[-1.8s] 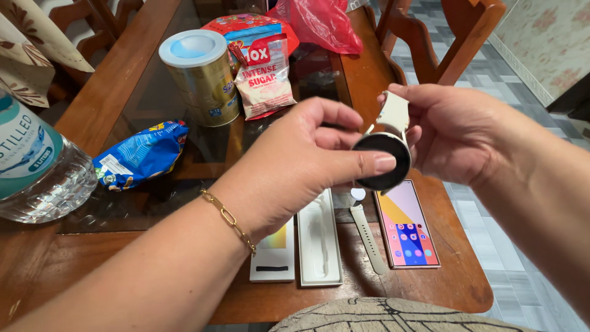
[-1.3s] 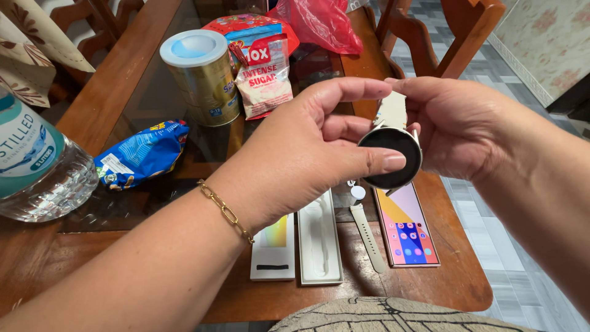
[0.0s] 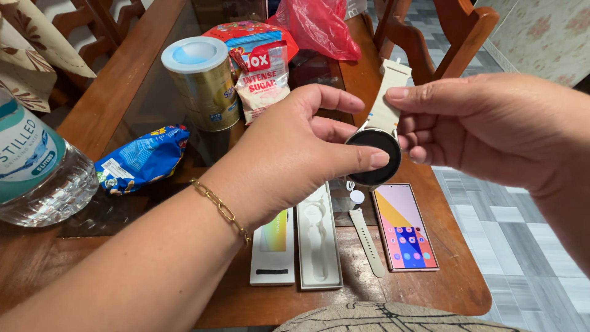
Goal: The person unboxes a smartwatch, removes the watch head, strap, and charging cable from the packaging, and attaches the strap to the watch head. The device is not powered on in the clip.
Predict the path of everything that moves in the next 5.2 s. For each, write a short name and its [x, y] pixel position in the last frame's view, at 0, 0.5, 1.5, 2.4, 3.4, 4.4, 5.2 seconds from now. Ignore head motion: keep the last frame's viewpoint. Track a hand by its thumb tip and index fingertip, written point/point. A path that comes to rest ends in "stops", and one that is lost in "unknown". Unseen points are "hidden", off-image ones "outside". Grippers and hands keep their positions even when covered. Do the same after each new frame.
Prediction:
round smartwatch head: [372, 158] [376, 155] [378, 166] [367, 166] [372, 148] [366, 155] [365, 137]
cream watch strap with buckle: [390, 95] [388, 90] [387, 99] [384, 100] [377, 88] [373, 94] [353, 70]
left hand: [382, 159]/[361, 108] [380, 156]/[360, 117] [386, 163]/[367, 134] [379, 163]/[361, 138] [367, 130]/[376, 127] [368, 139]/[364, 132] [359, 99]/[359, 114]
right hand: [405, 90]/[390, 114] [408, 92]/[389, 113] [386, 119]/[377, 139] [402, 118]/[387, 135] [391, 99]/[383, 118] [392, 109]/[381, 119] [386, 110]/[371, 108]

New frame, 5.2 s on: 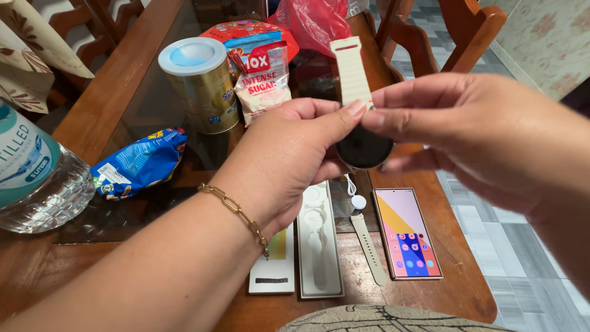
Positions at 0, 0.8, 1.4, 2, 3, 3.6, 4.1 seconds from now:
round smartwatch head: [364, 141] [367, 156] [378, 148] [383, 142] [379, 143] stops
cream watch strap with buckle: [352, 74] [340, 98] [327, 96] [326, 88] [324, 85] [326, 85] [328, 90]
left hand: [358, 103]/[358, 118] [354, 122]/[354, 129] [353, 111]/[353, 130] [353, 109]/[347, 131] [350, 107]/[345, 126] [351, 109]/[349, 124] [342, 95]/[340, 110]
right hand: [385, 115]/[370, 112] [372, 142]/[364, 139] [391, 137]/[377, 130] [395, 130]/[375, 123] [383, 132]/[375, 122] [381, 130]/[373, 125] [384, 130]/[370, 122]

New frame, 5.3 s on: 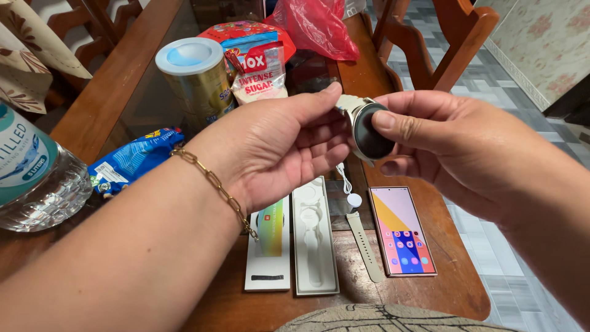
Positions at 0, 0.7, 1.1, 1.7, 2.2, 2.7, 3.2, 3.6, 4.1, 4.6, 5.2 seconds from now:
round smartwatch head: [373, 131] [384, 115] [384, 117] [385, 122] [387, 119] [397, 111] [400, 104] [398, 108] [396, 105] [396, 96] [389, 105]
cream watch strap with buckle: [345, 103] [349, 91] [332, 96] [342, 85] [342, 84] [340, 85] [311, 67] [317, 62] [316, 63] [306, 63] [295, 69]
left hand: [330, 89]/[339, 107] [330, 86]/[332, 93] [315, 88]/[335, 88] [336, 69]/[341, 64] [339, 77]/[339, 65] [336, 77]/[333, 66] [343, 76]/[341, 56] [347, 80]/[338, 48] [341, 80]/[338, 50] [334, 75]/[335, 54] [334, 64]/[334, 75]
right hand: [388, 114]/[369, 114] [412, 90]/[378, 97] [411, 88]/[386, 103] [408, 103]/[385, 116] [408, 98]/[384, 107] [419, 83]/[392, 98] [409, 114]/[392, 87] [405, 122]/[386, 93] [405, 117]/[387, 88] [398, 104]/[387, 93] [407, 105]/[381, 104]

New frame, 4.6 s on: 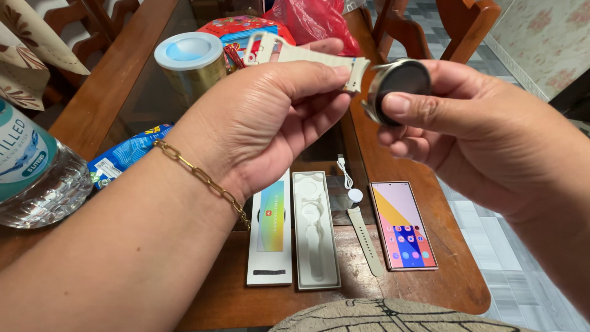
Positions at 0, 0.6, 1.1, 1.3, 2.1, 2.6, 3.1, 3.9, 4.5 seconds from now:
round smartwatch head: [399, 91] [393, 100] [388, 114] [393, 113] [394, 108] [395, 103] [401, 94] [393, 104] [400, 97]
cream watch strap with buckle: [309, 57] [297, 63] [317, 57] [318, 57] [323, 60] [320, 58] [323, 59] [320, 60] [310, 57]
left hand: [337, 69]/[338, 49] [337, 58]/[336, 69] [339, 61]/[345, 70] [343, 60]/[349, 68] [351, 66]/[352, 71] [351, 68]/[349, 76] [351, 64]/[355, 72] [350, 69]/[353, 71] [356, 40]/[356, 59]
right hand: [402, 99]/[390, 88] [411, 100]/[384, 99] [407, 110]/[385, 111] [414, 98]/[389, 107] [421, 86]/[390, 107] [414, 82]/[387, 113] [424, 68]/[392, 97] [414, 86]/[388, 112] [420, 78]/[391, 97]

